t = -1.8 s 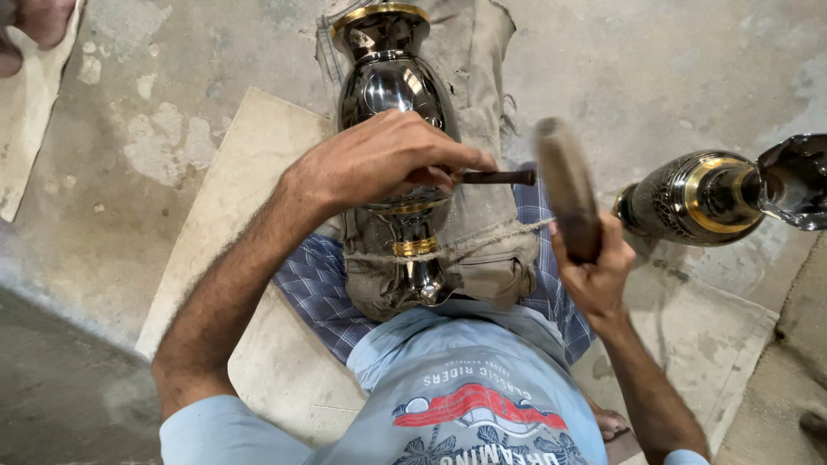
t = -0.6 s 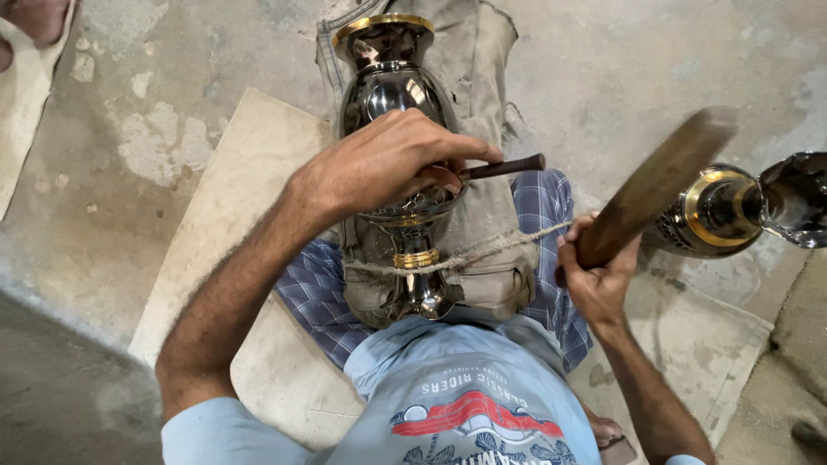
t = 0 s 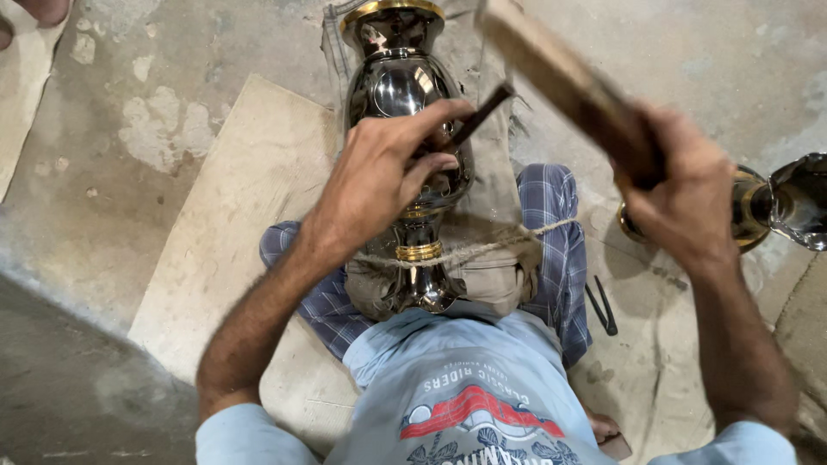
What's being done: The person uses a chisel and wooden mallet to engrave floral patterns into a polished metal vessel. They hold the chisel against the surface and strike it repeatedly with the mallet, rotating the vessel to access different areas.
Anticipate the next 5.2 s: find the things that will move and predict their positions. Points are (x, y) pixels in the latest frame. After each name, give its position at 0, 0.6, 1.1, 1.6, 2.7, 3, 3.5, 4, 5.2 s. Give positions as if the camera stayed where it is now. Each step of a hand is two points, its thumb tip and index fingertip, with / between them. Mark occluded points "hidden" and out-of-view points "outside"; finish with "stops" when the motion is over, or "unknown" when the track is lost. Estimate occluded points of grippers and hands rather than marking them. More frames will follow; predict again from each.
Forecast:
dark metal chisel: (473, 121) (422, 119) (408, 135) (395, 135) (424, 115) (438, 113) (452, 117) (461, 132) (483, 151)
flat wooden mallet: (575, 93) (558, 34) (477, 40) (497, 39) (546, 43) (565, 31) (577, 50) (572, 58) (648, 111)
left hand: (453, 159)/(469, 108) (429, 156)/(415, 107) (428, 162)/(402, 122) (426, 159)/(389, 121) (430, 154)/(416, 106) (436, 156)/(428, 99) (442, 158)/(444, 103) (446, 169)/(456, 116) (443, 182)/(472, 142)
right hand: (614, 162)/(633, 105) (620, 83)/(606, 19) (588, 84)/(556, 18) (617, 64)/outside (618, 71)/(591, 15) (615, 78)/(598, 14) (606, 101)/(600, 46) (610, 114)/(618, 77) (588, 171)/(598, 149)

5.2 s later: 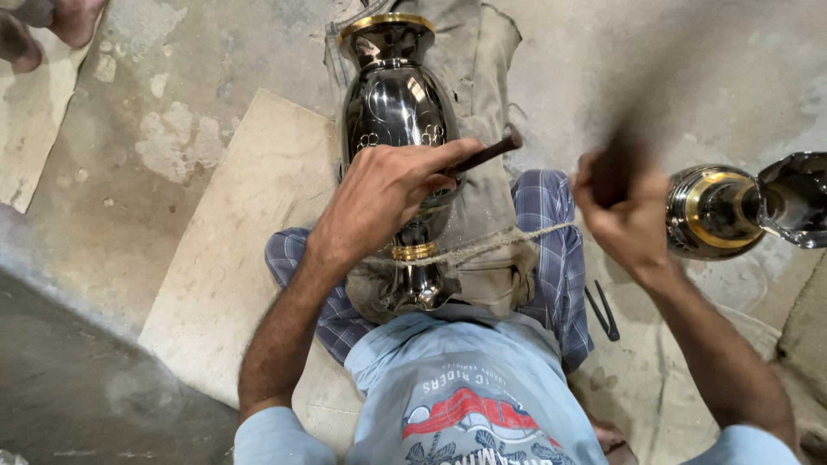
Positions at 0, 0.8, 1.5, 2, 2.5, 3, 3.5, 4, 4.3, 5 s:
dark metal chisel: (478, 156) (491, 143) (481, 127) (484, 127) (471, 114) (410, 114) (412, 114) (407, 123) (397, 126) (400, 126)
flat wooden mallet: (640, 116) (528, 151) (666, 102) (659, 100) (621, 74) (605, 5) (496, 16) (510, 47) (557, 56) (506, 44)
left hand: (440, 187)/(468, 147) (455, 169)/(492, 132) (450, 164)/(482, 120) (454, 163)/(485, 115) (443, 152)/(464, 107) (424, 146)/(405, 99) (423, 147)/(409, 102) (427, 152)/(401, 114) (421, 148)/(387, 108) (428, 149)/(395, 109)
right hand: (583, 175)/(592, 153) (559, 211)/(572, 158) (592, 183)/(619, 140) (608, 168)/(636, 127) (606, 148)/(621, 94) (611, 46)/outside (619, 46)/outside (603, 54)/outside (610, 35)/(540, 5) (594, 47)/outside

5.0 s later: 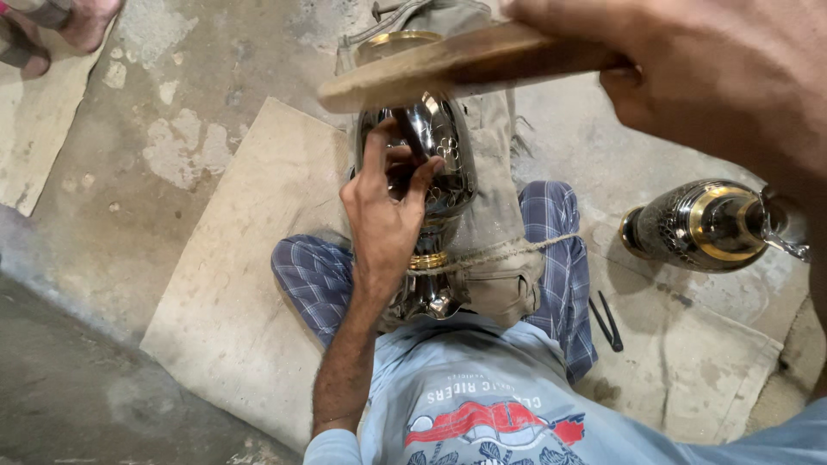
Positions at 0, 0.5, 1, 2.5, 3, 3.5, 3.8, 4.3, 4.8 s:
dark metal chisel: (411, 137) (439, 119) (450, 118) (505, 162) (505, 175) (502, 154) (504, 164) (502, 199) (511, 173)
flat wooden mallet: (517, 59) (573, 37) (567, 72) (556, 186) (582, 189) (639, 165) (598, 186) (637, 240) (549, 222)
left hand: (437, 159)/(406, 120) (435, 158)/(430, 106) (443, 158)/(442, 104) (465, 188)/(510, 150) (464, 184)/(509, 160) (465, 182)/(504, 140) (465, 185)/(507, 153) (459, 183)/(504, 180) (470, 188)/(516, 163)
right hand: (603, 65)/outside (626, 72)/(613, 10) (628, 93)/(614, 32) (559, 233)/(581, 195) (566, 227)/(594, 200) (578, 227)/(609, 202) (590, 226)/(610, 205) (573, 234)/(590, 226) (554, 264)/(565, 221)

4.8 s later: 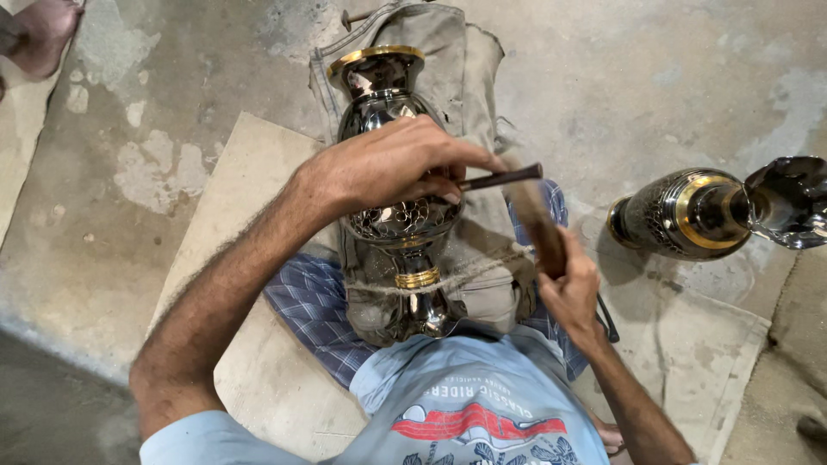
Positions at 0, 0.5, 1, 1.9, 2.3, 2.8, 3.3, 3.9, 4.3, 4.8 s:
dark metal chisel: (498, 178) (495, 204) (495, 215) (486, 160) (455, 125) (438, 118) (438, 117) (478, 145) (489, 186) (494, 153)
flat wooden mallet: (538, 220) (621, 234) (563, 241) (577, 180) (598, 80) (556, 47) (527, 50) (559, 126) (618, 203) (580, 172)
left hand: (458, 196)/(502, 168) (456, 210)/(505, 185) (445, 188)/(498, 190) (444, 189)/(478, 149) (435, 170)/(447, 121) (435, 165)/(434, 116) (435, 165)/(434, 111) (444, 184)/(471, 137) (442, 195)/(484, 171) (456, 186)/(491, 145)
right hand: (545, 261)/(553, 218) (559, 243)/(585, 228) (560, 245)/(575, 234) (581, 219)/(591, 186) (588, 156)/(612, 95) (595, 101)/(581, 29) (593, 112)/(566, 32) (590, 181)/(607, 135) (579, 212)/(599, 197) (557, 240)/(580, 201)

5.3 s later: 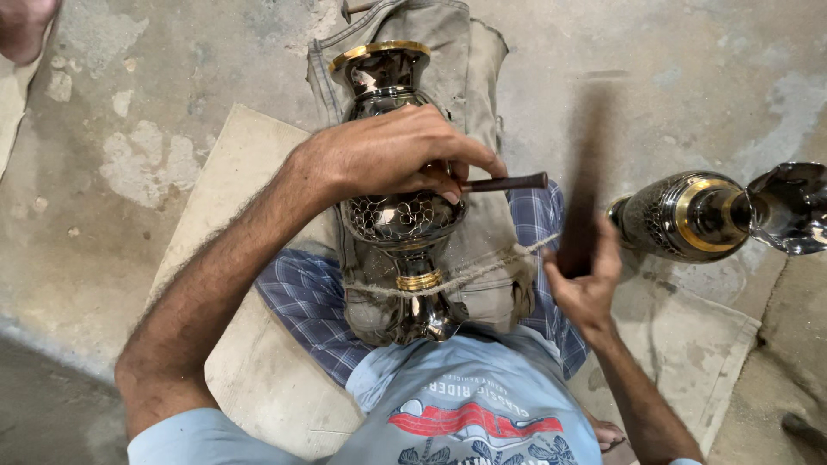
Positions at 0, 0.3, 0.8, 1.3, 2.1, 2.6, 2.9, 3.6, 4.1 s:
dark metal chisel: (503, 185) (498, 202) (497, 203) (495, 190) (482, 139) (448, 110) (431, 107) (432, 107) (466, 124)
flat wooden mallet: (588, 178) (660, 249) (685, 260) (674, 220) (569, 135) (627, 39) (538, 56) (552, 27) (544, 89)
left hand: (460, 201)/(499, 171) (458, 207)/(501, 188) (452, 206)/(498, 186) (453, 200)/(493, 172) (444, 175)/(470, 128) (438, 162)/(440, 112) (433, 162)/(423, 109) (435, 164)/(424, 106) (444, 175)/(456, 123)
right hand: (544, 253)/(583, 210) (565, 249)/(589, 233) (565, 247)/(592, 236) (566, 239)/(590, 223) (599, 200)/(618, 148) (620, 105)/(617, 33) (620, 87)/(601, 15) (603, 85)/(588, 1) (610, 146)/(617, 90)

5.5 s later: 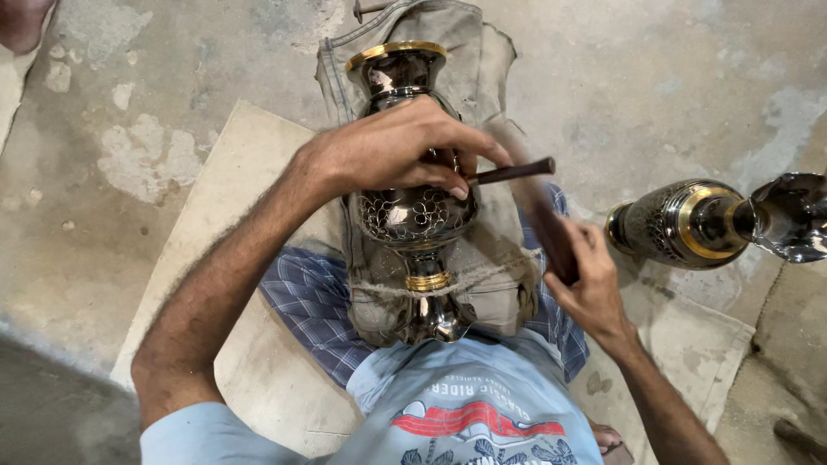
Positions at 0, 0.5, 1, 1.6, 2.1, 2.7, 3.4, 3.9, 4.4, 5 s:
dark metal chisel: (510, 173) (510, 186) (507, 195) (503, 184) (503, 169) (496, 155) (457, 117) (420, 112) (423, 112) (476, 131)
flat wooden mallet: (536, 204) (694, 203) (681, 239) (575, 199) (670, 132) (710, 123) (590, 61) (532, 30) (526, 26) (674, 63)
left hand: (467, 193)/(508, 161) (467, 200)/(507, 174) (465, 201)/(505, 178) (458, 199)/(500, 166) (458, 193)/(498, 159) (453, 184)/(486, 141) (445, 167)/(450, 117) (435, 161)/(418, 112) (437, 166)/(418, 108) (449, 179)/(465, 129)
right hand: (547, 270)/(565, 212) (587, 250)/(620, 217) (577, 247)/(594, 233) (585, 238)/(601, 225) (603, 228)/(650, 193) (614, 202)/(652, 166) (641, 116)/(637, 45) (617, 63)/(607, 7) (610, 64)/outside (624, 138)/(640, 75)

